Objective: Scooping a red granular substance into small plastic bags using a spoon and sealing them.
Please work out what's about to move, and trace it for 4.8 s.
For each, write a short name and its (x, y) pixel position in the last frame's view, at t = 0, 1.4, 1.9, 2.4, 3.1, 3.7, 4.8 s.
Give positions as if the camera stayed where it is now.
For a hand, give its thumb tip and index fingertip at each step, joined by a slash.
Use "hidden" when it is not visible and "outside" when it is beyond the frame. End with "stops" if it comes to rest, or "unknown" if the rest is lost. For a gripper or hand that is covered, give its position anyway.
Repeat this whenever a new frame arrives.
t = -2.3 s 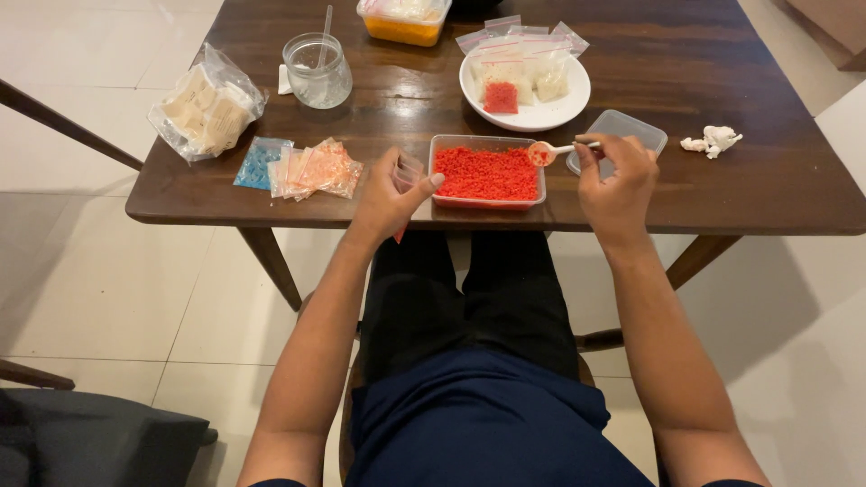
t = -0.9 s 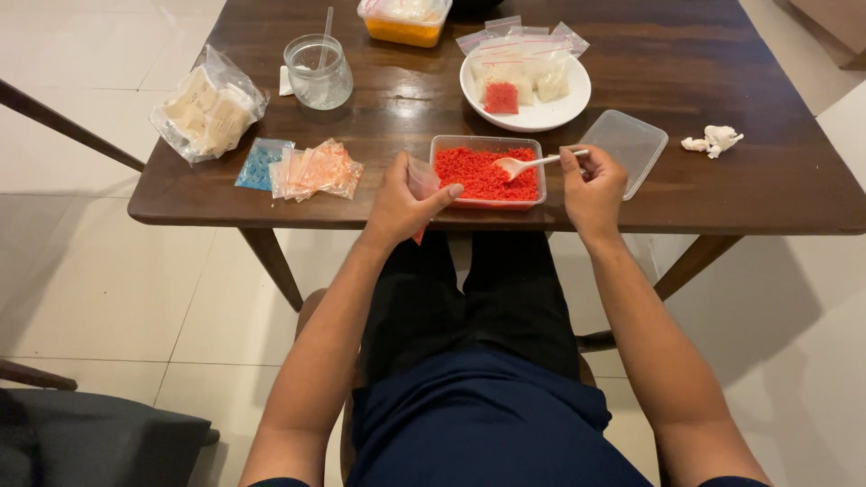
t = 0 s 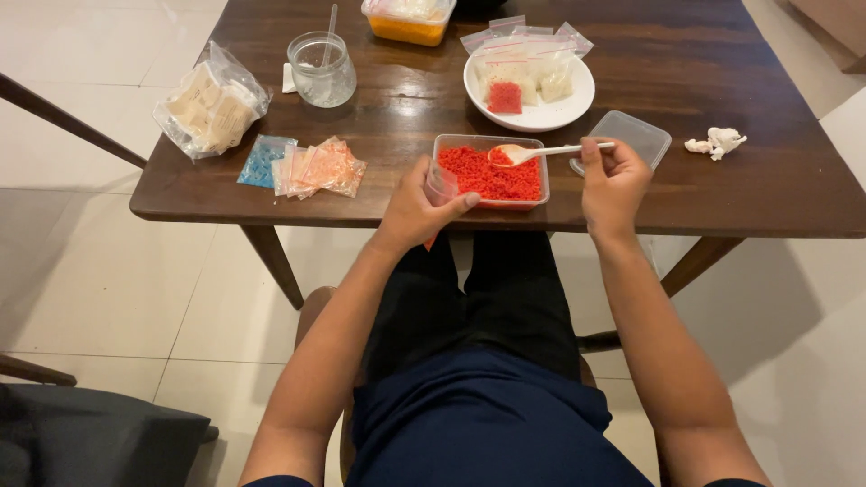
white plastic spoon: (541, 152) (515, 204) (517, 212) (521, 182) (520, 165) stops
small zip bag with red granules: (438, 196) (476, 219) (476, 221) (469, 210) (431, 189) (509, 217) (504, 240)
left hand: (476, 202)/(441, 188) (512, 237)/(480, 213) (515, 240)/(492, 210) (501, 226)/(463, 199) (423, 166)/(424, 171) (519, 238)/(523, 206) (497, 210)/(517, 215)
right hand: (587, 138)/(584, 140) (538, 194)/(533, 190) (527, 209)/(524, 206) (569, 160)/(565, 161) (562, 159)/(615, 131) (530, 201)/(526, 202) (536, 219)/(529, 242)

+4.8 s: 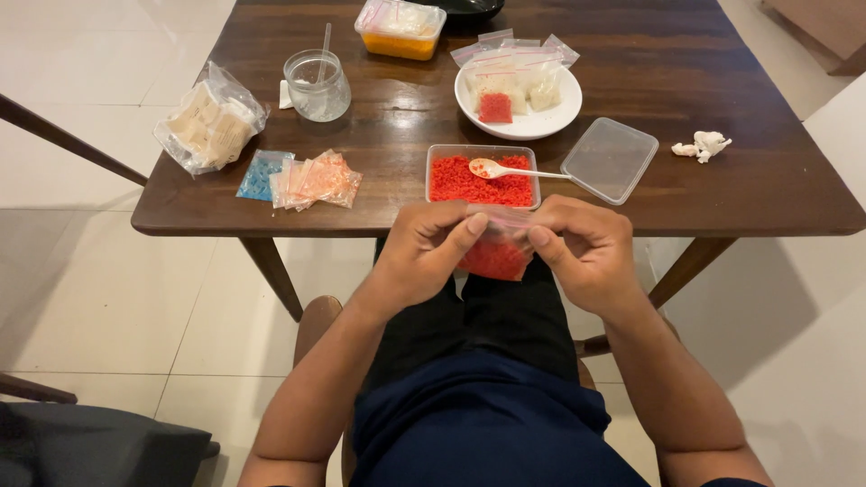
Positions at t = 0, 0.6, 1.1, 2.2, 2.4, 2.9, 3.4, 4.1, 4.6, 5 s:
small zip bag with red granules: (497, 245) (503, 258) (498, 242) (531, 98) (523, 102) stops
small empty clear zip bag: (334, 179) (334, 179) (334, 179) (334, 179) (334, 179) (334, 179) (334, 179) (484, 275) (515, 296) (514, 299)
left hand: (488, 216)/(507, 220) (505, 232)/(508, 237) (487, 205)/(506, 213) (306, 120)/(318, 122) (304, 124)/(314, 128) (308, 156)/(292, 161) (306, 189)/(291, 188) (481, 278)/(484, 208) (513, 323)/(525, 253) (502, 330)/(534, 270)
right hand: (525, 223)/(519, 246) (516, 232)/(515, 248) (517, 224)/(517, 239) (550, 80)/(546, 90) (556, 65)/(570, 57) (584, 134)/(611, 114) (591, 158)/(614, 146) (513, 283)/(514, 240) (522, 299)/(514, 288) (527, 303)/(525, 302)

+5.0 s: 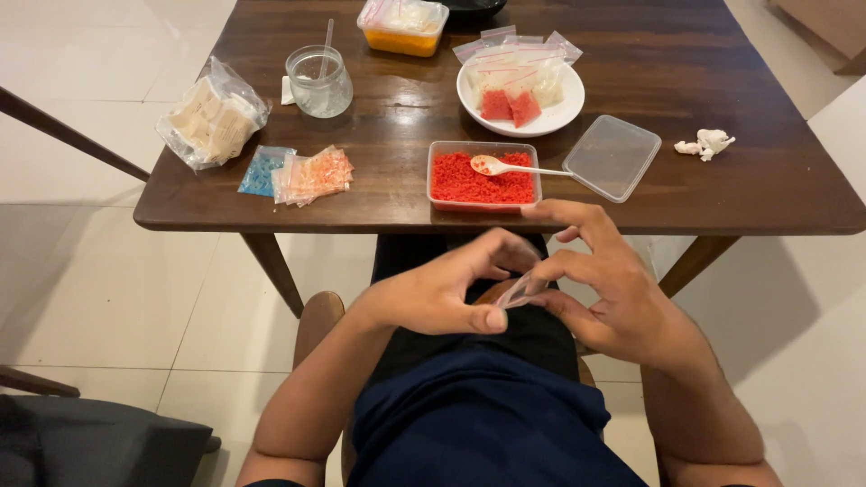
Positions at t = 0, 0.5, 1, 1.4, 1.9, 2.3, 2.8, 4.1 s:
white plastic spoon: (514, 168) (514, 168) (514, 168) (514, 168) (514, 168) (514, 168) (515, 168) (498, 183)
small empty clear zip bag: (514, 291) (514, 301) (510, 280) (508, 266) (509, 282) (506, 266) (398, 183) (409, 181)
left hand: (502, 320)/(535, 263) (512, 346)/(536, 300) (528, 323)/(532, 278) (525, 306)/(521, 265) (541, 335)/(527, 269) (543, 311)/(516, 255) (440, 172)/(391, 161) (435, 175)/(405, 161)
right hand: (528, 295)/(526, 294) (526, 304)/(519, 298) (523, 301)/(517, 307) (529, 295)/(523, 271) (520, 290)/(524, 288) (542, 284)/(505, 284) (545, 176)/(564, 143) (530, 167)/(531, 158)

